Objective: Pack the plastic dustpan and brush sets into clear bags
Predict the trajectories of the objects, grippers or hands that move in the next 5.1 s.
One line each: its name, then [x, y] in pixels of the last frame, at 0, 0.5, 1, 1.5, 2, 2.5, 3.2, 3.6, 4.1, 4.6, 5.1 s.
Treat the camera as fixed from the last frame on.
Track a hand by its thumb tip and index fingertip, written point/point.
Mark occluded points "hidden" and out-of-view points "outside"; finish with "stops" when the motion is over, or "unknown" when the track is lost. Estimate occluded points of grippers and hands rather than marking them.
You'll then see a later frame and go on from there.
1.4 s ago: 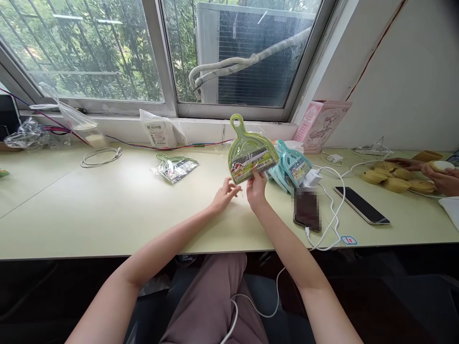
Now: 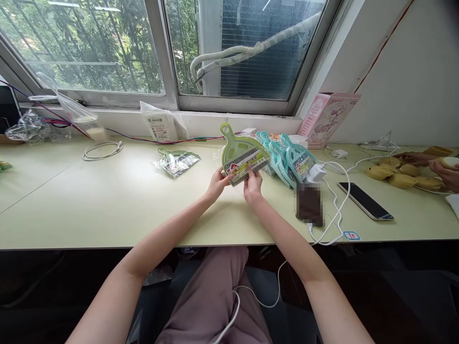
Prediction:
bagged green dustpan and brush set: [242, 157] [237, 159] [237, 158] [227, 154] [218, 159] [218, 160] [223, 159] [224, 160] [227, 162] [229, 160] [232, 159]
left hand: [237, 174]/[233, 168] [232, 174]/[227, 169] [233, 173]/[227, 169] [218, 169]/[215, 163] [204, 168]/[198, 167] [210, 173]/[206, 172] [215, 174]/[215, 172] [215, 176]/[215, 170] [219, 173]/[219, 170] [222, 167]/[218, 165] [219, 163]/[219, 169]
right hand: [248, 163]/[248, 161] [245, 166]/[244, 165] [244, 166]/[244, 164] [253, 163]/[254, 159] [238, 171]/[235, 160] [239, 166]/[238, 168] [245, 164]/[241, 166] [241, 164]/[245, 162] [241, 167]/[243, 167] [243, 168]/[244, 167] [234, 169]/[245, 167]

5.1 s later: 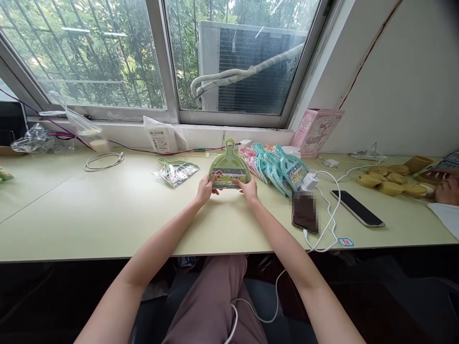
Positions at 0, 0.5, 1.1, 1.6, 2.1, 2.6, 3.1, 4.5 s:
bagged green dustpan and brush set: [229, 169] [228, 167] [227, 166] [224, 170] [216, 165] [230, 174] [237, 173] [229, 176]
green plastic dustpan: [177, 171] [177, 171] [177, 171] [177, 171] [177, 171] [177, 171] [177, 171] [199, 158]
green hand brush with grey bristles: [179, 172] [179, 172] [179, 172] [179, 172] [179, 172] [179, 172] [179, 172] [199, 157]
clear plastic bag: [174, 174] [174, 174] [174, 174] [174, 174] [174, 174] [174, 174] [174, 174] [199, 161]
colorful printed label card: [182, 176] [182, 176] [182, 176] [182, 176] [182, 176] [182, 176] [182, 176] [207, 160]
left hand: [218, 173]/[217, 178] [222, 177]/[202, 164] [214, 173]/[202, 159] [216, 173]/[215, 178] [206, 170]/[208, 173] [210, 173]/[212, 186] [168, 178]/[158, 176] [203, 173]/[202, 167]
right hand: [232, 178]/[243, 176] [232, 177]/[241, 175] [243, 170]/[244, 178] [242, 170]/[242, 181] [226, 179]/[222, 180] [236, 180]/[233, 183] [239, 177]/[240, 183] [236, 178]/[232, 172]

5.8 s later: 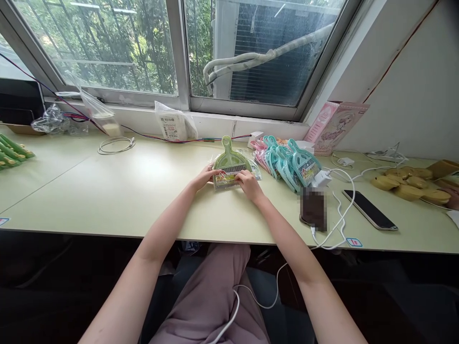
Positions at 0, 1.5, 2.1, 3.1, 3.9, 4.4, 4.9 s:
green plastic dustpan: [231, 166] [233, 160] [237, 168] [234, 175] [243, 165] [232, 163] [205, 157]
green hand brush with grey bristles: [232, 166] [233, 159] [236, 166] [232, 174] [242, 163] [229, 165] [204, 156]
clear plastic bag: [231, 169] [231, 162] [233, 168] [221, 172] [157, 164] stops
colorful printed label card: [231, 177] [236, 169] [243, 175] [241, 180] [249, 172] [244, 173] [239, 190]
left hand: [224, 172]/[225, 163] [223, 163]/[216, 150] [215, 159]/[216, 162] [208, 160]/[208, 161] [176, 153]/[166, 145] [219, 161]/[219, 163] [189, 153]/[193, 152]
right hand: [237, 180]/[234, 182] [239, 169]/[242, 171] [242, 171]/[249, 169] [240, 174]/[249, 164] [250, 169]/[257, 165] [246, 171]/[248, 169] [236, 184]/[233, 182]

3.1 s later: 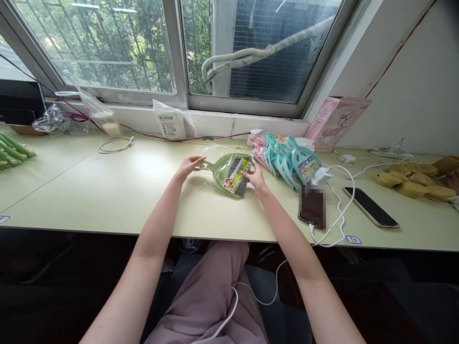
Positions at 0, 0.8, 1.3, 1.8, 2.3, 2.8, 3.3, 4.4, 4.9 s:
green plastic dustpan: [232, 173] [240, 162] [227, 159] [201, 154] [218, 160] [248, 157] [251, 162] [199, 142] [200, 175]
green hand brush with grey bristles: [230, 172] [239, 160] [227, 162] [201, 153] [218, 161] [235, 170] [240, 175] [263, 180] [247, 181]
clear plastic bag: [219, 169] [155, 162] stops
colorful printed label card: [237, 177] [244, 169] [239, 170] [234, 187] [226, 195] stops
left hand: [205, 158]/[206, 159] [174, 151]/[163, 144] [217, 158]/[217, 161] [187, 151]/[191, 150] [207, 153]/[210, 155] [227, 167]/[226, 161] [233, 170]/[234, 165] [183, 147]/[185, 145] [190, 165]/[190, 166]
right hand: [238, 171]/[247, 161] [249, 167]/[256, 162] [244, 168]/[246, 167] [234, 182]/[232, 179] [242, 167]/[239, 160] [243, 166]/[238, 162] [249, 164]/[242, 169] [280, 159]/[267, 171] [257, 169]/[257, 171]

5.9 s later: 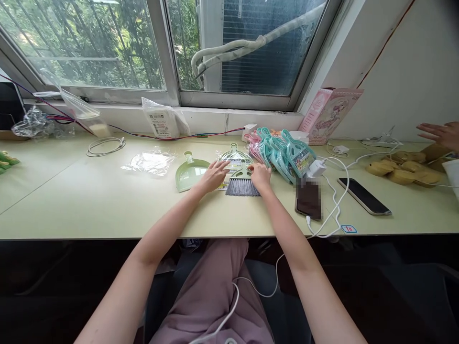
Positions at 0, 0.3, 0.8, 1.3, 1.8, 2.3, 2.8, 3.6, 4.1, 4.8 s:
green plastic dustpan: [192, 174] [192, 174] [192, 174] [192, 174] [192, 174] [192, 174] [192, 174] [188, 172] [194, 168] [199, 156]
green hand brush with grey bristles: [242, 180] [242, 186] [238, 190] [238, 190] [238, 190] [238, 190] [238, 190] [241, 192] [243, 192] [251, 177]
left hand: [225, 174]/[231, 173] [226, 177]/[231, 174] [227, 176]/[229, 169] [223, 170]/[225, 165] [226, 172]/[230, 166] [233, 171]/[234, 166] [233, 170]/[232, 165] [176, 160]/[171, 162] [179, 157]/[179, 155] [186, 150]/[193, 150]
right hand: [255, 172]/[248, 169] [252, 175]/[243, 174] [248, 176]/[237, 168] [246, 174]/[240, 166] [245, 174]/[236, 166] [239, 175]/[232, 166] [243, 172]/[238, 165] [238, 178]/[235, 176] [244, 184]/[239, 180] [248, 163]/[245, 160]

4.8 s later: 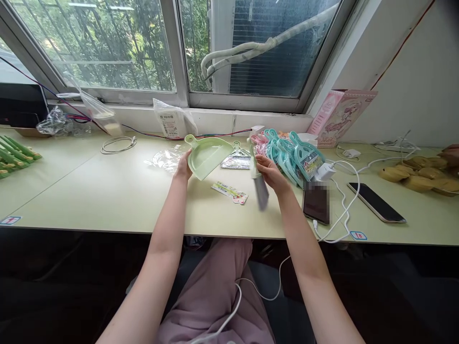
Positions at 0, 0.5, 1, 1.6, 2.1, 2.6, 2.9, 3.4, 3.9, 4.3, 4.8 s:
green plastic dustpan: [207, 156] [236, 174] [239, 173] [239, 170] [240, 171] [245, 163] stops
green hand brush with grey bristles: [257, 178] [245, 173] [241, 172] [241, 171] [241, 172] [245, 164] stops
left hand: [193, 150]/[200, 150] [238, 160]/[242, 163] [242, 160]/[245, 157] [242, 162]/[242, 157] [241, 162]/[241, 156] [239, 161]/[239, 158] [235, 159]/[235, 160] [235, 158]/[231, 163] [236, 163]/[234, 160] stops

